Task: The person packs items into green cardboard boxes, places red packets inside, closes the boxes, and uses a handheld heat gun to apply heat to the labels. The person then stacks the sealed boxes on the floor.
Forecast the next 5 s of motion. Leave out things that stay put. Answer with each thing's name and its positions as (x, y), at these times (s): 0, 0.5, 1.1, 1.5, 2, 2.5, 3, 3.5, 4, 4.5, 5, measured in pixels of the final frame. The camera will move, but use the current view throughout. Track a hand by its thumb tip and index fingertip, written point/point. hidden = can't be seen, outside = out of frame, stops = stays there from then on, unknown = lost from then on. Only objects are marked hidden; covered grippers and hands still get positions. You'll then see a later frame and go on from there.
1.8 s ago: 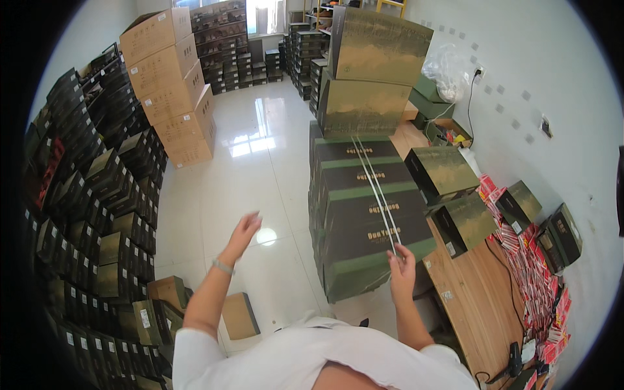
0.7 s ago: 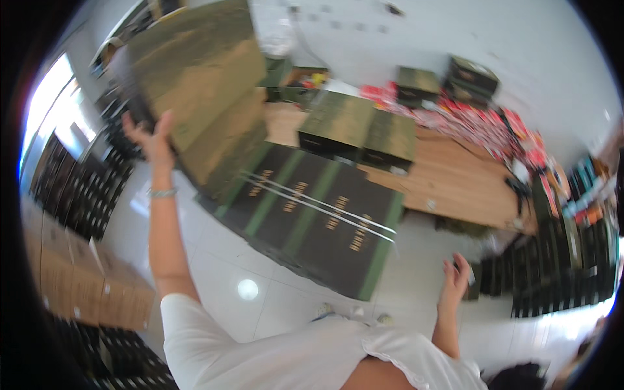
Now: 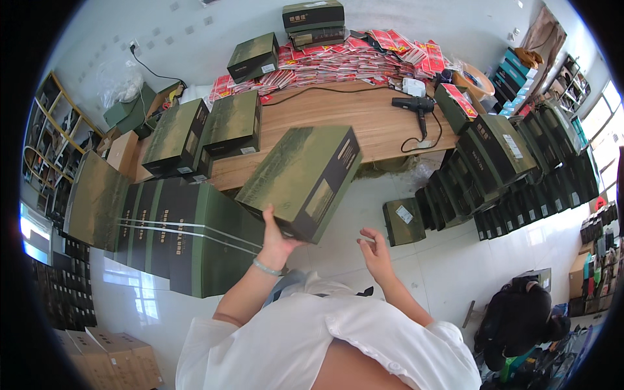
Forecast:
green shoebox, empty with hinged lid: (300, 180) (308, 137) (322, 135) (322, 136) (321, 115) (301, 118) (297, 120) stops
green shoebox with white shipping label: (404, 221) (404, 221) (404, 221) (404, 221) (404, 221) (404, 221) (404, 221) (404, 221) (404, 221) (404, 221) (422, 204)
left hand: (267, 203)/(292, 203) (339, 158)/(342, 165) (281, 139)/(279, 149) (273, 158)/(284, 161) (290, 152)/(285, 151) (274, 172)/(267, 165) (253, 173)/(246, 170) (347, 147)/(349, 142) (385, 206)/(382, 202) (391, 206)/(386, 206) (401, 183)/(389, 190)
right hand: (361, 242)/(364, 230) (394, 195)/(398, 189) (363, 141)/(360, 149) (369, 138)/(362, 147) (375, 93)/(362, 93) (309, 118)/(314, 108) (326, 138)/(331, 128) (405, 247)/(409, 254) (409, 252)/(406, 261) (411, 240)/(403, 241) (450, 226)/(440, 237)

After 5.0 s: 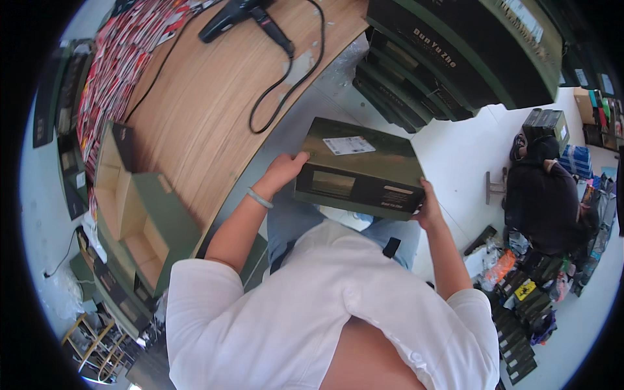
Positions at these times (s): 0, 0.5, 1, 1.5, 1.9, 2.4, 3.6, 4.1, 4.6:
green shoebox with white shipping label: (359, 168) (269, 200) (164, 146) (186, 121) (196, 108) (182, 104) (124, 102) (191, 105) (188, 100)
black hair dryer: (239, 15) (239, 15) (239, 15) (239, 15) (239, 15) (239, 15) (239, 15) (239, 15) (262, 5)
left hand: (307, 153)/(299, 167) (178, 193)/(201, 205) (156, 206)/(175, 206) (216, 196)/(232, 208) (176, 157)/(158, 166) (156, 169)/(167, 175) (92, 180)/(112, 154) (184, 180)/(191, 177) (183, 155)/(164, 147)
right hand: (424, 178)/(415, 182) (485, 207)/(453, 181) (196, 68)/(214, 77) (242, 53)/(257, 52) (235, 112)/(247, 89) (229, 56)/(236, 26) outside (269, 66)/(277, 70) (281, 38)/(297, 28)

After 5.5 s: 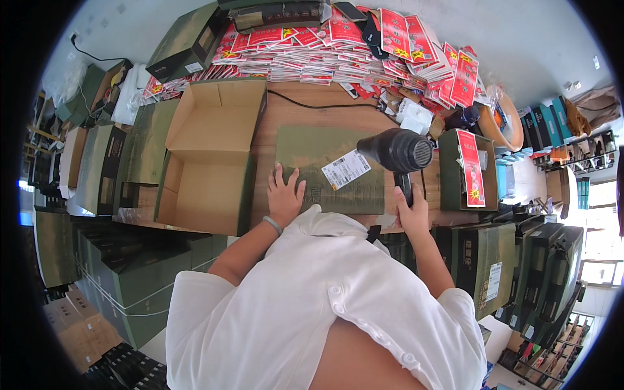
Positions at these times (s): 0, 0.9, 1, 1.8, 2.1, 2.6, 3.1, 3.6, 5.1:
black hair dryer: (398, 152) (370, 150) (368, 150) (369, 166) (381, 174) (393, 160) (400, 151) (411, 146) (418, 155)
left hand: (304, 185)/(297, 170) (303, 174)/(296, 164) (303, 173)/(296, 162) (284, 168)/(282, 162) (284, 169)/(283, 162) (285, 168)/(283, 162) (344, 255)/(345, 246) (354, 254)/(355, 248) (354, 246)/(367, 246)
right hand: (396, 188)/(400, 195) (373, 194)/(385, 194) (373, 192)/(385, 192) (378, 210)/(388, 207) (387, 216)/(396, 211) (398, 202)/(407, 200) (405, 196)/(412, 190) (411, 193)/(418, 187) (410, 198)/(418, 191)

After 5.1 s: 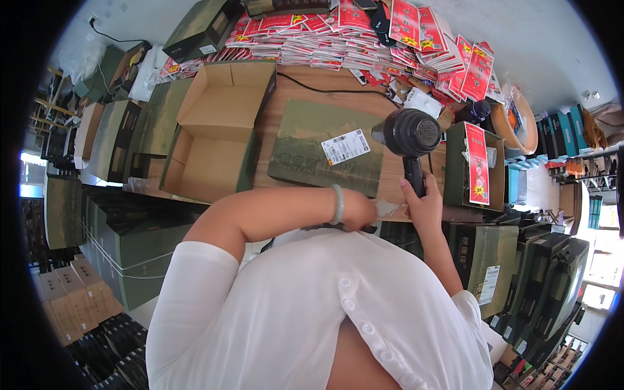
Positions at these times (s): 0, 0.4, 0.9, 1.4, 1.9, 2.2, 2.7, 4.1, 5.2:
black hair dryer: (409, 135) (408, 140) (392, 133) (386, 132) (372, 133) (367, 123) (381, 115) (393, 114) (379, 134)
left hand: (344, 226)/(359, 228) (387, 257)/(384, 250) (278, 156)/(278, 153) (288, 135)/(277, 129) (285, 135)/(273, 132) (281, 133)/(270, 130) (318, 168)/(321, 157) (307, 210)/(300, 213) (251, 223)/(255, 245)
right hand: (402, 181)/(412, 176) (401, 188)/(412, 181) (385, 180)/(395, 176) (378, 175)/(389, 172) (368, 175)/(384, 167) (364, 171)/(380, 164) (377, 168)/(392, 162) (384, 167)/(398, 158) (376, 178)/(387, 174)

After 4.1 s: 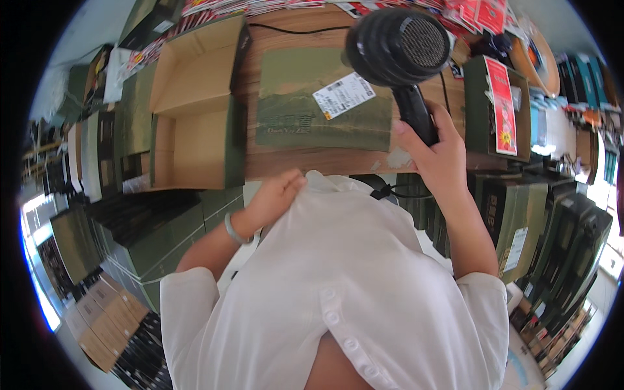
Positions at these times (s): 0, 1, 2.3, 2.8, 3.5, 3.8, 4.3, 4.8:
black hair dryer: (400, 51) (383, 77) (396, 86) (387, 108) (392, 68) (364, 67) (368, 97) (401, 86)
left hand: (306, 183)/(298, 186) (248, 205)/(258, 226) (267, 96)/(259, 89) (268, 96)/(263, 87) (261, 97)/(256, 89) (254, 99)/(250, 91) (249, 102)/(247, 95) (253, 101)/(254, 94)
right hand: (396, 125)/(413, 108) (386, 135)/(399, 127) (389, 129)/(407, 120) (382, 165)/(397, 158) (392, 117)/(403, 118) (374, 116)/(384, 116) (380, 148)/(390, 134) (398, 140)/(411, 135)

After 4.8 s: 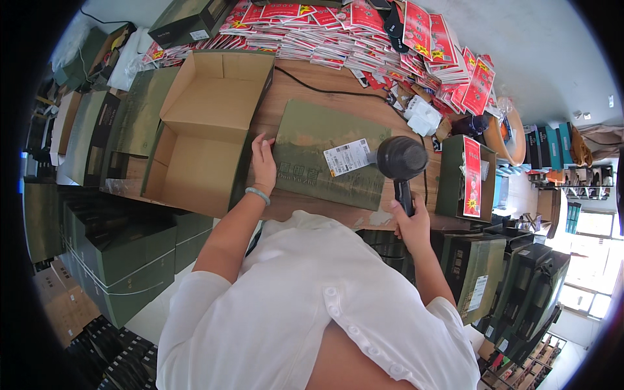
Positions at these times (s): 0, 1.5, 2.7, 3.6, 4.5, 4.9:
black hair dryer: (401, 159) (402, 156) (393, 159) (387, 152) (416, 155) (418, 149)
left hand: (265, 142)/(265, 135) (264, 142)/(263, 134) (266, 141)/(262, 132) (264, 141)/(261, 132) (275, 154)/(273, 137) (275, 157)/(272, 140)
right hand: (393, 202)/(401, 199) (400, 199)/(406, 194) (392, 203)/(399, 197) (390, 193)/(396, 189) (417, 171)/(408, 177) (380, 150)/(383, 137)

